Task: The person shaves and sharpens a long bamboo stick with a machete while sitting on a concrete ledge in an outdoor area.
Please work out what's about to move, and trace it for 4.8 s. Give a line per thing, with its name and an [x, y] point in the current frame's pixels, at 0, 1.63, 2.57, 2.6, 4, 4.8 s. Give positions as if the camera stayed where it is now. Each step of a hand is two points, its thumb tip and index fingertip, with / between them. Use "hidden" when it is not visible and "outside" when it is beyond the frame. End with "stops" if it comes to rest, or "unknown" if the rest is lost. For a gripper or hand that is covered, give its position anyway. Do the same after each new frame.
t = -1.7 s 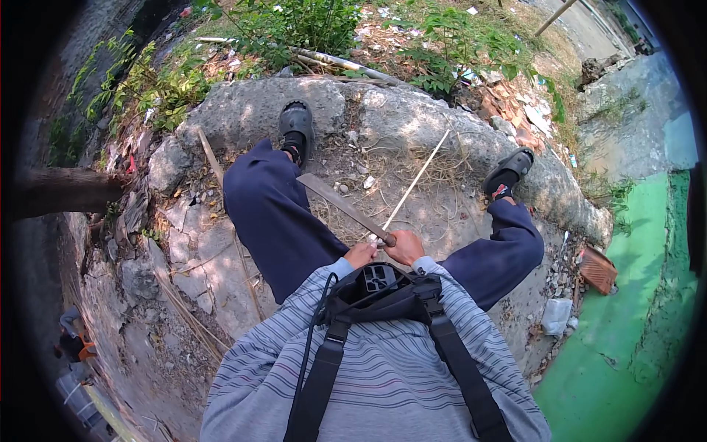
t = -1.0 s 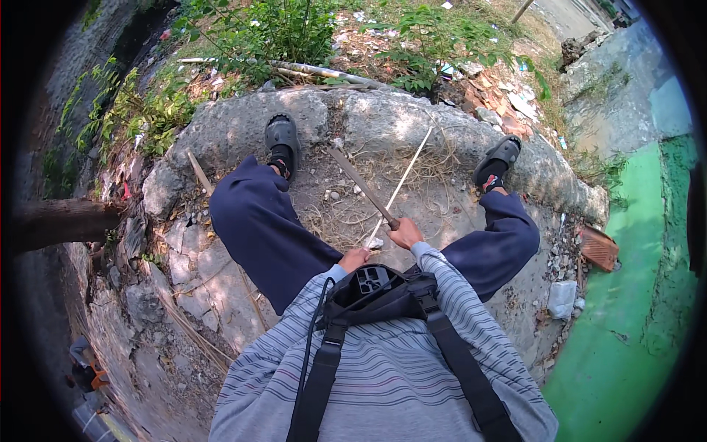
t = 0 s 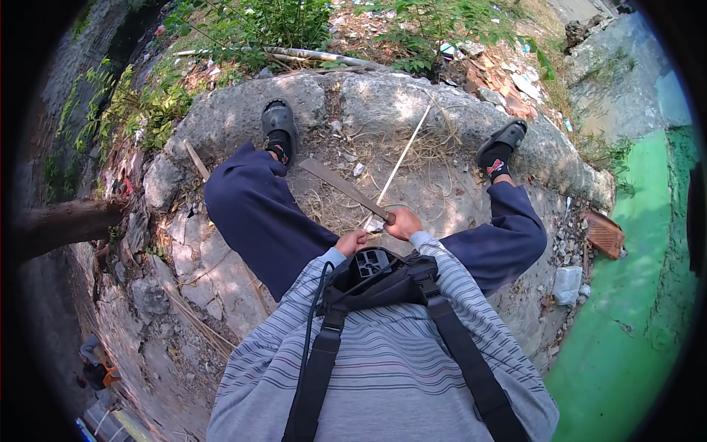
machete: [346, 189] [354, 193] [359, 184] [358, 185] [350, 212] [364, 188]
left hand: [365, 228]/[359, 237] [365, 227]/[359, 237] [365, 227]/[361, 236] [365, 228]/[361, 237] [364, 247]/[361, 243] [360, 242]/[361, 243]
right hand: [387, 224]/[391, 222] [391, 227]/[395, 224] [393, 226]/[395, 221] [393, 224]/[396, 220] [393, 235]/[393, 229] [408, 216]/[409, 212]

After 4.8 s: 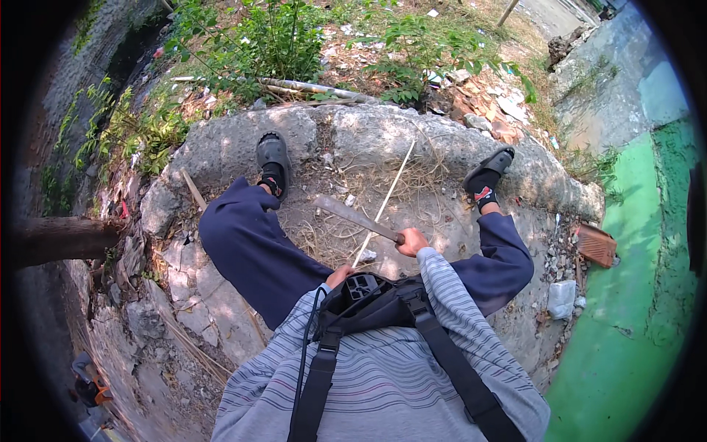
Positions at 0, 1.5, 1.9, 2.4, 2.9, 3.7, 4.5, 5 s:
machete: [359, 219] [360, 228] [381, 202] [381, 207] [370, 211] [346, 185] [364, 174] [340, 178]
long thin bamboo stick: [382, 208] [382, 213] [388, 217] [382, 218] [378, 218] [318, 223] [330, 203] [332, 206]
left hand: [354, 271]/[356, 272] [350, 271]/[356, 274] [349, 281]/[350, 278] [345, 278]/[349, 277] [340, 276]/[347, 277] [289, 242]/[287, 241] [334, 206]/[324, 210] [328, 211]/[324, 216]
right hand: [401, 246]/[402, 241] [405, 252]/[407, 249] [409, 239]/[414, 237] [417, 242]/[419, 238] [405, 244]/[407, 243] [375, 227]/[375, 222] [374, 226]/[381, 231] [362, 236]/[368, 238]

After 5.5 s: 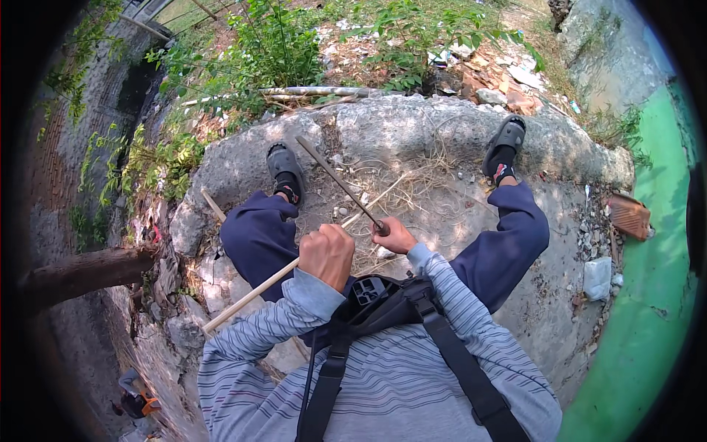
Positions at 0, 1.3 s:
machete: [341, 183] [372, 181]
long thin bamboo stick: [327, 242] [319, 227]
left hand: [331, 240]/[329, 245] [317, 230]/[315, 236]
right hand: [373, 237]/[377, 235] [386, 223]/[392, 225]

